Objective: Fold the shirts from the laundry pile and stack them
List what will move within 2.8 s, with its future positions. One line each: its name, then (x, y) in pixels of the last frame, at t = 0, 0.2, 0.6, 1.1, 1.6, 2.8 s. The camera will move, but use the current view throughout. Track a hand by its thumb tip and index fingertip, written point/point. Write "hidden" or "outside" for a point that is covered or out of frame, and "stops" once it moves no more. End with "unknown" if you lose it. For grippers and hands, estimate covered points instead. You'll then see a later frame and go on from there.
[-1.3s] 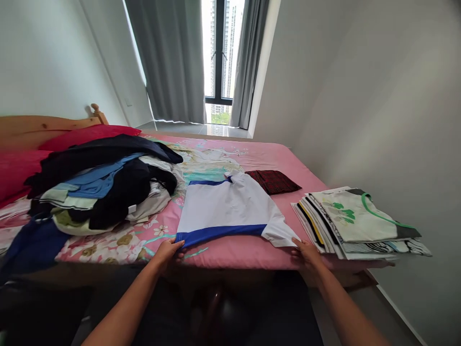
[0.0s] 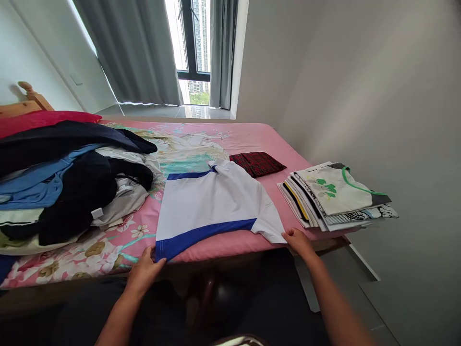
white shirt with blue side panels: (212, 208) (214, 206) (215, 204) (206, 203) (203, 205) (215, 201)
left hand: (163, 256)/(158, 247) (166, 244)/(164, 234) (183, 226)/(180, 216) stops
right hand: (285, 233)/(287, 236) (289, 222)/(288, 221) (267, 192)/(268, 190) (237, 210)/(233, 209) (233, 190)/(230, 190) (268, 181)/(268, 182)

